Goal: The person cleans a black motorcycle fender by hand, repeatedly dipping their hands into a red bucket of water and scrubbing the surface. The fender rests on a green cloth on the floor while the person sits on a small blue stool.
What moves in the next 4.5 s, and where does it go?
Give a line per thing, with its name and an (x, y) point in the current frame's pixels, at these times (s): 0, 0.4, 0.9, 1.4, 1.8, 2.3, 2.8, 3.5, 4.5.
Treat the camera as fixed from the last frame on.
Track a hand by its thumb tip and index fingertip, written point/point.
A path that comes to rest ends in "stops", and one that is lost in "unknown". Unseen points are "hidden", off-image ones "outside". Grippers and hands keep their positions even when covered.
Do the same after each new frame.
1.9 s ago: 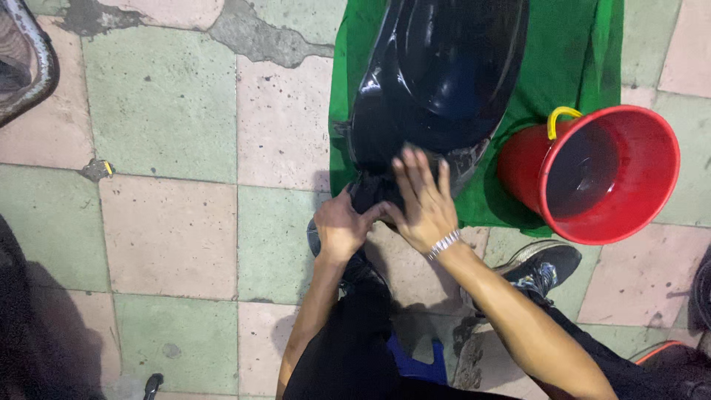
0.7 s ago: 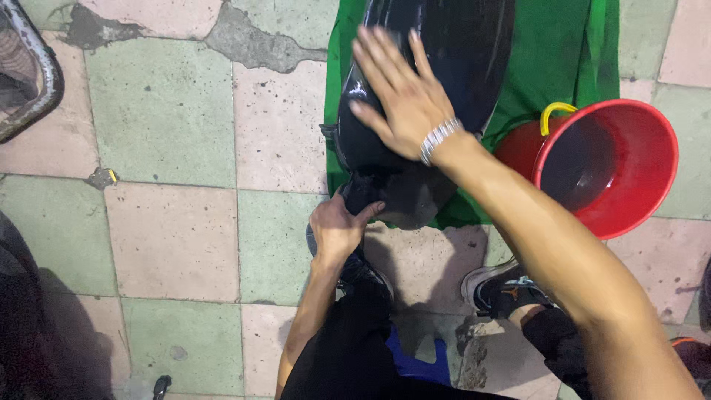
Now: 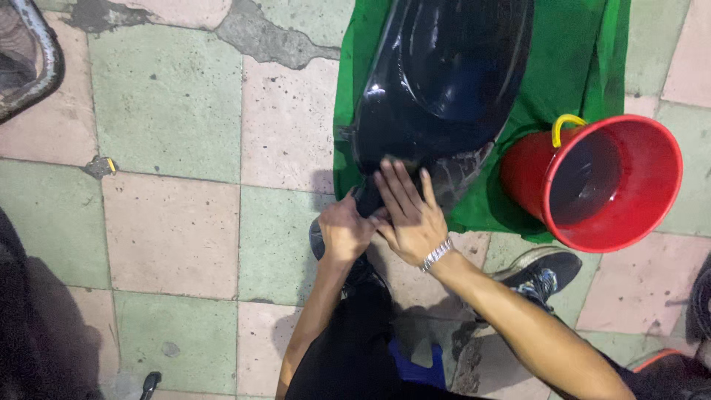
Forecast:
black motorcycle fender: (444, 76) (447, 85) (449, 70) (458, 61) (452, 60) (448, 59) (434, 58) stops
left hand: (381, 215)/(361, 206) (376, 206)/(358, 207) (384, 211)/(356, 210) (397, 206)/(367, 204) (392, 210)/(376, 202) (395, 209)/(377, 201) (385, 211)/(361, 196) stops
right hand: (369, 222)/(376, 175) (355, 188)/(366, 138) (405, 184)/(445, 162) (502, 116)/(526, 101) (475, 120)/(509, 102) (475, 146)/(514, 127) (499, 132)/(505, 114) (501, 130)/(506, 106) (491, 136)/(499, 109)

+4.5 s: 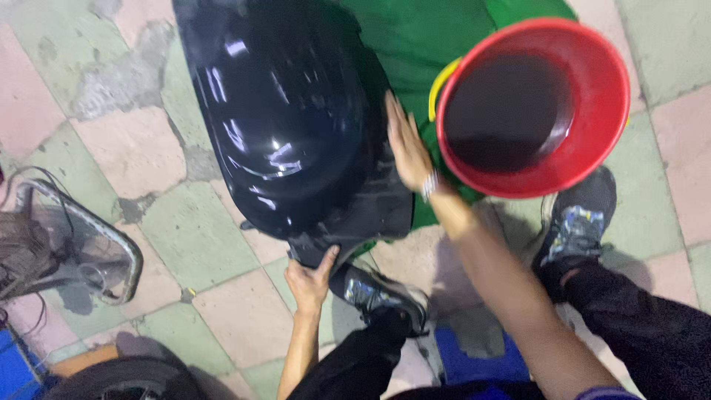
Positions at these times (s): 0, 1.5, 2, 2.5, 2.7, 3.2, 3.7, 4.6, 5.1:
right hand: (393, 128)/(386, 99) (395, 138)/(388, 109) (379, 81)/(369, 61) (376, 79)/(371, 57) (367, 186)/(373, 151) (349, 131)/(367, 99) (337, 124)/(350, 97) (513, 139)/(521, 123) (341, 118)/(323, 90)

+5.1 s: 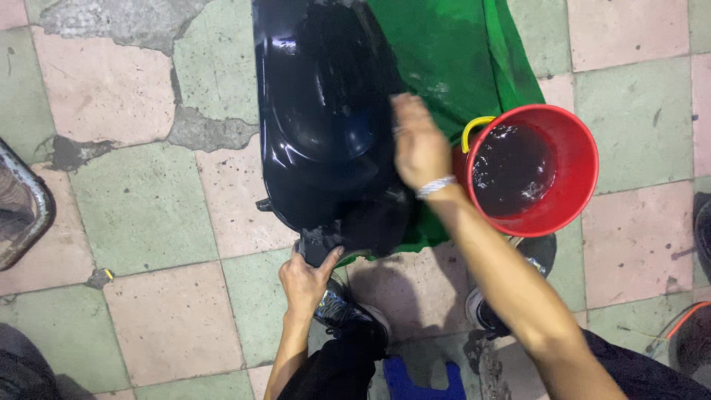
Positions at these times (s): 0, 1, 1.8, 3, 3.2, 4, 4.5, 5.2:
black motorcycle fender: (330, 106) (333, 99) (332, 103) (334, 98) (326, 95) (332, 95) (330, 96) (358, 154)
small grey sandpaper piece: hidden (348, 137) (375, 146) (291, 130) (275, 127) (307, 107) (325, 95) (359, 166)
left hand: (338, 252)/(311, 257) (338, 252)/(307, 242) (340, 249)/(313, 250) (338, 252)/(310, 251) (337, 250)/(307, 242) (339, 251)/(313, 257) (344, 247)/(314, 248) (325, 267)/(308, 248)
right hand: (403, 128)/(394, 99) (317, 181)/(336, 129) (336, 179)/(368, 136) (259, 100)/(287, 52) (242, 195)/(253, 129) (250, 88)/(284, 42) (287, 150)/(319, 93) (359, 208)/(398, 161)

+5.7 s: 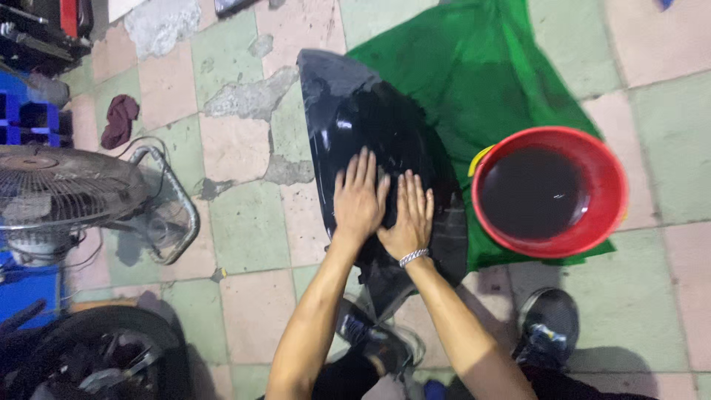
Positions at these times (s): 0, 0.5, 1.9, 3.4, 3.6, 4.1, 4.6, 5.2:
small grey sandpaper piece: (360, 155) (351, 125) hidden hidden hidden (317, 165) hidden hidden
left hand: (388, 179)/(373, 155) (380, 142)/(361, 121) (376, 194)/(342, 174) (339, 167)/(313, 152) (347, 193)/(320, 178) (344, 179)/(320, 162) (356, 216)/(325, 197) (342, 179)/(316, 162)
right hand: (378, 220)/(401, 176) (374, 211)/(405, 172) (382, 201)/(402, 171) stops

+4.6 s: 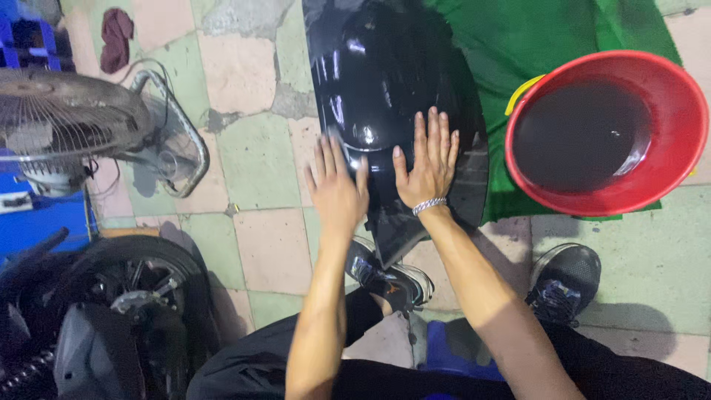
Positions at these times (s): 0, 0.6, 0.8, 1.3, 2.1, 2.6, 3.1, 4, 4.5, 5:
black motorcycle fender: (394, 94) (403, 97) (402, 95) (402, 95) (404, 84) (401, 90) (401, 95) (398, 104) (368, 111) (370, 106)
small grey sandpaper piece: hidden hidden hidden (387, 119) (420, 85) hidden hidden hidden (413, 142) (377, 167)
left hand: (367, 161)/(333, 138) (352, 116)/(324, 95) (357, 116)/(332, 92) (406, 161)/(395, 123) (440, 118)/(434, 88) (442, 53)/(427, 23) (442, 44)/(415, 17) (429, 160)/(435, 131) (335, 194)/(316, 170) (349, 194)/(335, 172)
right hand: (396, 147)/(418, 114) (398, 150)/(419, 115) (399, 149)/(421, 115) (399, 153)/(426, 116) (410, 150)/(455, 113) (409, 146)/(456, 117) (405, 152)/(457, 122) (403, 173)/(434, 119) (390, 170)/(408, 139) (346, 202)/(372, 166)

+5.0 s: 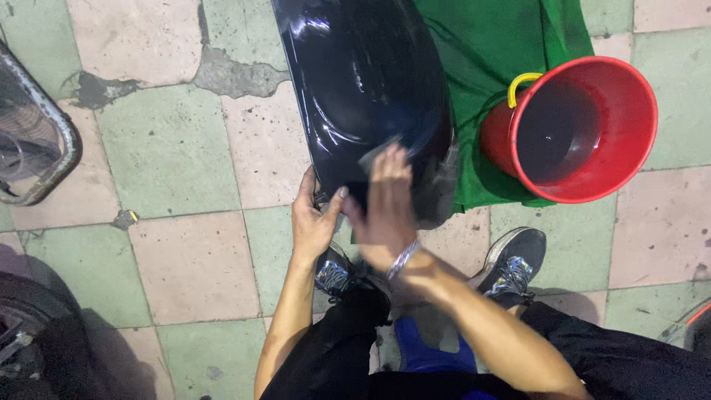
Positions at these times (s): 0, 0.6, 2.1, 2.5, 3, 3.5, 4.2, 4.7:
black motorcycle fender: (372, 83) (361, 87) (350, 76) (347, 59) (418, 50) (400, 66) (417, 83) (472, 52)
small grey sandpaper piece: (384, 158) (335, 149) (338, 170) (356, 159) (355, 170) hidden hidden hidden
left hand: (342, 191)/(321, 163) (349, 205)/(316, 160) (360, 227)/(354, 225) (341, 184)/(330, 177) (343, 183)/(359, 188) (373, 197)/(342, 191) (387, 190)/(368, 172) (562, 140)/(582, 111)
right hand: (344, 200)/(377, 157) (335, 209)/(319, 156) (341, 220)/(329, 174) (346, 200)/(349, 158) (340, 223)/(338, 175) (375, 224)/(369, 191) (538, 190)/(556, 140) (538, 148)/(551, 126)

